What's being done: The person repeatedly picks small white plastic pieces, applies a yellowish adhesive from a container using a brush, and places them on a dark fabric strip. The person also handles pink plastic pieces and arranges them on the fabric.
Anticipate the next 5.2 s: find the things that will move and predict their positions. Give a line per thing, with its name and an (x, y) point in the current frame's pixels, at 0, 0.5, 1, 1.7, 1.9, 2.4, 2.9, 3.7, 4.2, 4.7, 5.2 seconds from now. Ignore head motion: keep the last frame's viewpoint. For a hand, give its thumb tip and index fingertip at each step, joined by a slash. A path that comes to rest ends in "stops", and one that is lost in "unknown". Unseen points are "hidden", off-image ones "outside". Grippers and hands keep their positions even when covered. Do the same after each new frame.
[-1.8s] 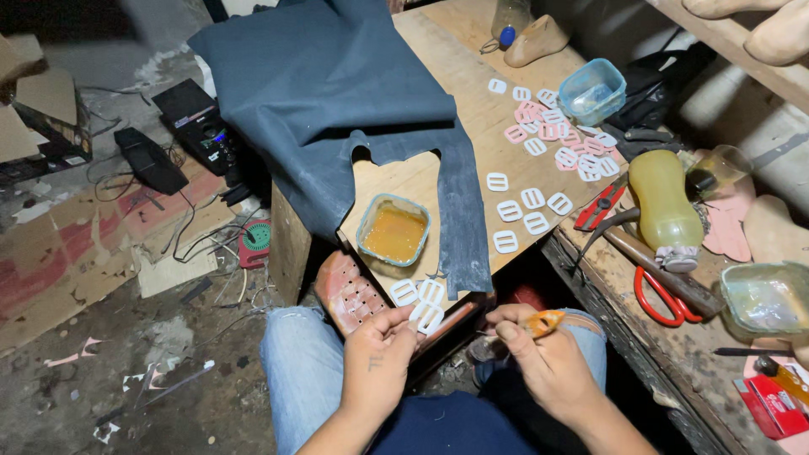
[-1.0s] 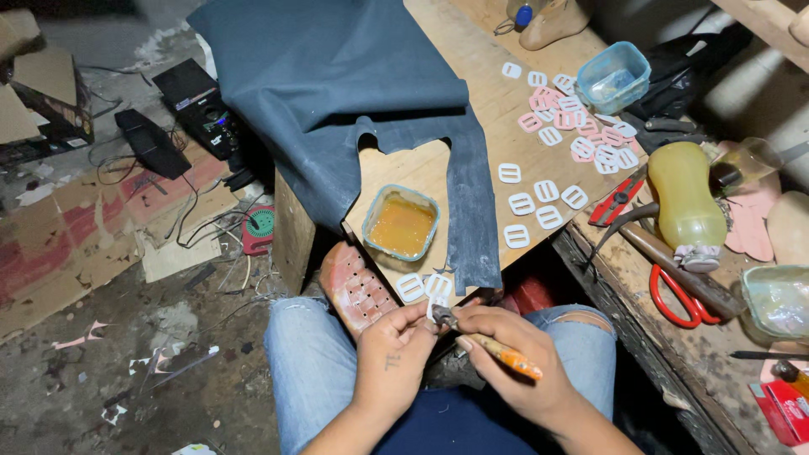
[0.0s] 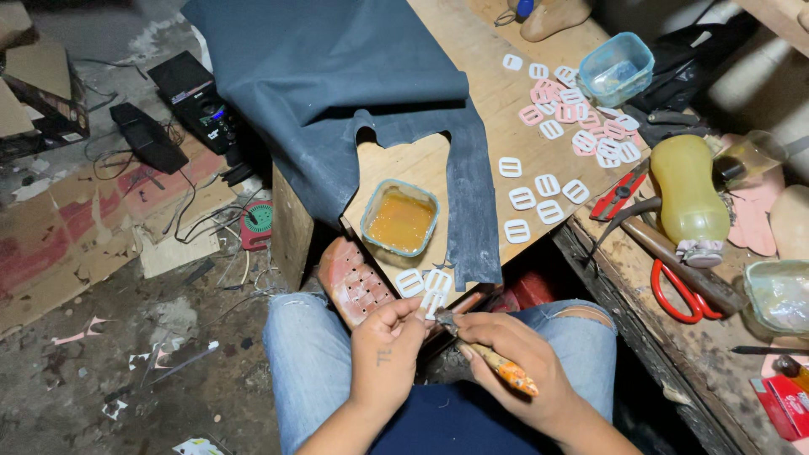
orange-handled glue brush: (488, 354) (492, 350) (512, 320) (540, 298) (501, 312) (493, 332) (545, 314) (586, 300) (576, 293) (569, 292) (576, 290)
white slotted buckle piece: (432, 303) (438, 314) (434, 310) (442, 314) (448, 322) (426, 302) (432, 316) (537, 165) (524, 154) (518, 149) (518, 149)
pink and white slotted buckle piece: (530, 115) (530, 115) (530, 115) (530, 115) (530, 115) (530, 115) (530, 115) (530, 115) (530, 115) (537, 109) (522, 146)
left hand: (422, 312)/(429, 303) (430, 325)/(435, 313) (430, 319)/(432, 310) (424, 322)/(428, 317) (431, 330)/(435, 323) (417, 315)/(414, 309) (424, 329)/(426, 318) (557, 139)/(561, 137) (558, 122)/(561, 124) (564, 96)/(557, 91) (535, 132)/(543, 133)
right hand: (469, 350)/(470, 332) (471, 348)/(473, 330) (492, 320)/(488, 306) (518, 307)/(507, 293) (472, 326)/(470, 311) (479, 333)/(473, 318) (537, 303)/(524, 303) (605, 273)/(573, 269) (588, 271)/(563, 268) (577, 271)/(554, 269) (604, 267)/(563, 263)

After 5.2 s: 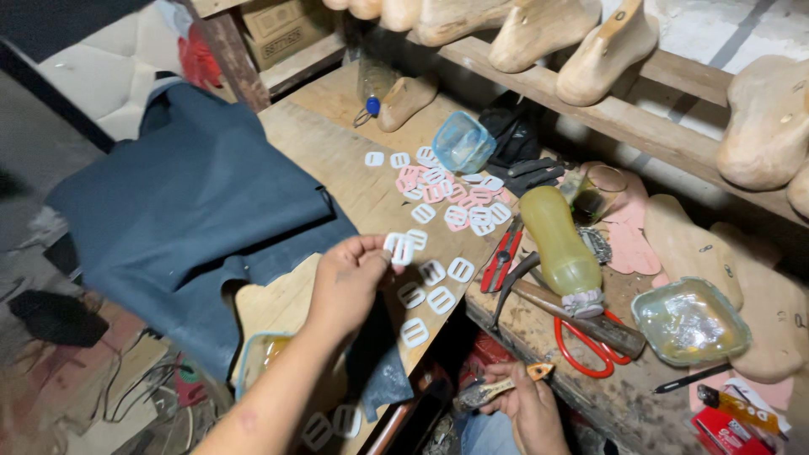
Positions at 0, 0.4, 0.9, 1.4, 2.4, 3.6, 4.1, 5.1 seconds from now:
orange-handled glue brush: (503, 384) (467, 434) outside (332, 443) outside outside outside outside
pink and white slotted buckle piece: (398, 249) (324, 415) outside outside outside outside outside outside
left hand: (390, 247)/(401, 242) outside/(284, 414) outside outside outside outside outside outside
right hand: (520, 350)/(484, 354) (445, 424)/(432, 408) outside (320, 449)/(306, 425) outside outside outside outside

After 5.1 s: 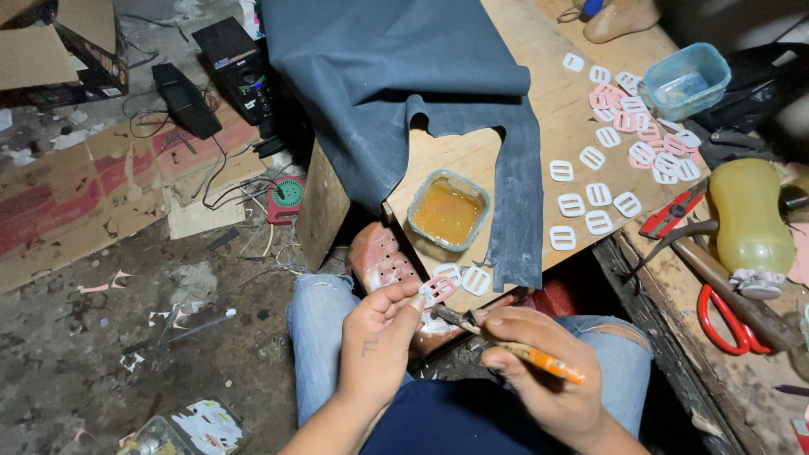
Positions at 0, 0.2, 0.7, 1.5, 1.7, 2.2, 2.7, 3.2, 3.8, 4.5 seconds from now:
orange-handled glue brush: (512, 346) (504, 355) (498, 342) (483, 349) (495, 336) (521, 312) (519, 314) (517, 321) (527, 352) (538, 356)
pink and white slotted buckle piece: (435, 291) (430, 290) (443, 299) (455, 320) (464, 314) (468, 317) (473, 333) (473, 340) (475, 339) (479, 344)
left hand: (417, 301)/(425, 287) (417, 299)/(423, 289) (424, 307)/(430, 295) (447, 320)/(447, 298) (454, 322)/(458, 304) (454, 324)/(460, 317) (456, 331)/(463, 327) (456, 334)/(464, 333) (456, 330)/(458, 309) (456, 344)/(463, 326)
right hand: (492, 358)/(497, 329) (474, 359)/(486, 333) (483, 348)/(489, 331) (460, 349)/(471, 315) (481, 339)/(485, 306) (487, 322)/(484, 309) (492, 320)/(479, 319) (488, 327)/(483, 326) (497, 350)/(490, 327) (499, 353)/(491, 341)

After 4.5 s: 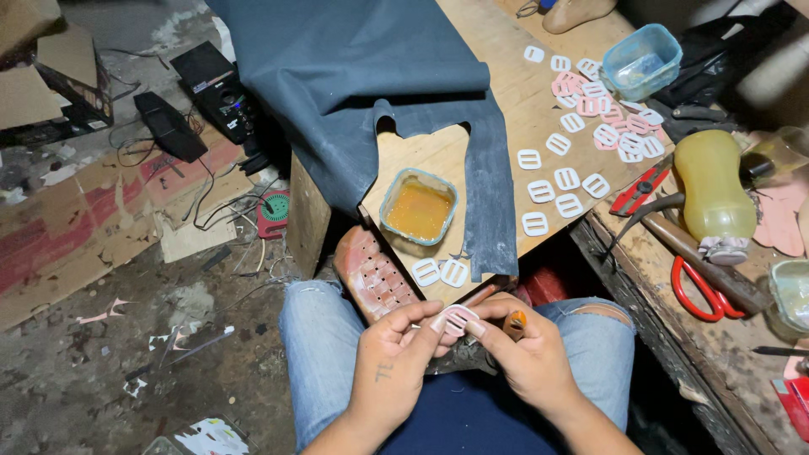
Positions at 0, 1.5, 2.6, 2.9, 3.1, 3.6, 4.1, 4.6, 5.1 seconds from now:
orange-handled glue brush: (513, 326) (516, 340) (636, 267) (756, 222) (680, 207) (689, 189) (506, 363) (490, 419) (496, 384)
pink and white slotted buckle piece: (456, 320) (459, 328) (603, 254) (703, 229) (650, 221) (655, 201) stops
left hand: (436, 322)/(442, 306) (448, 338)/(449, 319) (409, 342)/(408, 309) (405, 327)/(406, 303) (412, 322)/(415, 302) (414, 320)/(419, 302) (432, 328)/(436, 320) (424, 342)/(432, 321) (424, 332)/(433, 336)
right hand: (477, 327)/(469, 318) (473, 343)/(468, 329) (611, 261)/(624, 247) (711, 224)/(717, 227) (652, 214)/(672, 197) (682, 199)/(693, 182) (468, 368)/(451, 332) (462, 404)/(455, 380) (467, 398)/(470, 380)

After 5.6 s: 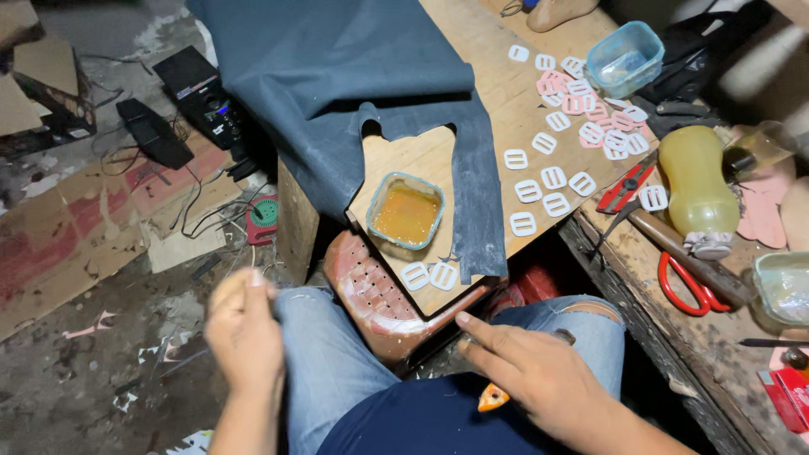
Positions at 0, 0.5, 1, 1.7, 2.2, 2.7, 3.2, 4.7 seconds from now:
orange-handled glue brush: (518, 375) (587, 138) (568, 77) (444, 191) (422, 195) (452, 265) (438, 295) (521, 256)
white slotted buckle piece: (557, 121) (557, 121) (552, 99) (368, 296) (358, 294) (390, 279) (396, 285) (391, 302)
left hand: (255, 269)/(271, 282) (257, 266)/(258, 259) (371, 263)/(356, 260) (356, 306)/(354, 284) (347, 310)/(352, 293) (378, 294)/(380, 279) (385, 302)/(385, 280) (373, 312)/(378, 303)
right hand: (495, 376)/(469, 342) (573, 145)/(578, 129) (544, 92)/(560, 78) (429, 206)/(434, 199) (413, 205)/(416, 192) (441, 276)/(442, 258) (428, 306)/(424, 286) (503, 264)/(517, 248)

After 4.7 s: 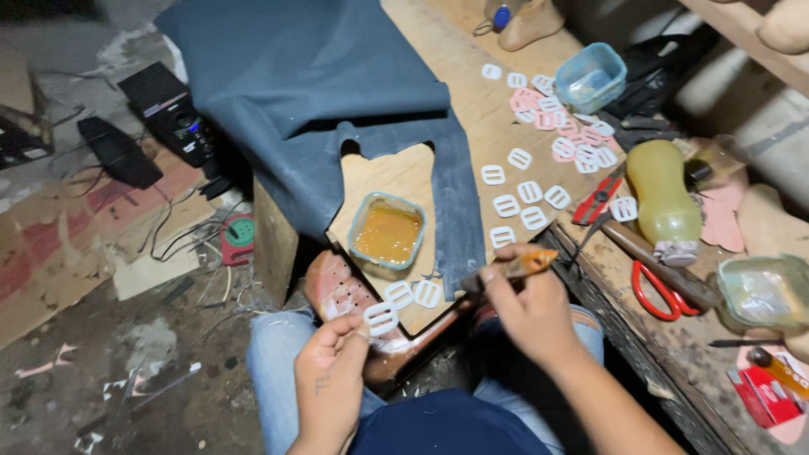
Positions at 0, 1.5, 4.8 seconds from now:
orange-handled glue brush: (508, 269) (590, 238) (590, 238)
left hand: (363, 330)/(368, 320) (422, 324)/(430, 324) (317, 311)/(285, 286)
right hand: (490, 277)/(502, 261) (439, 341)/(429, 304) (405, 336)/(412, 341)

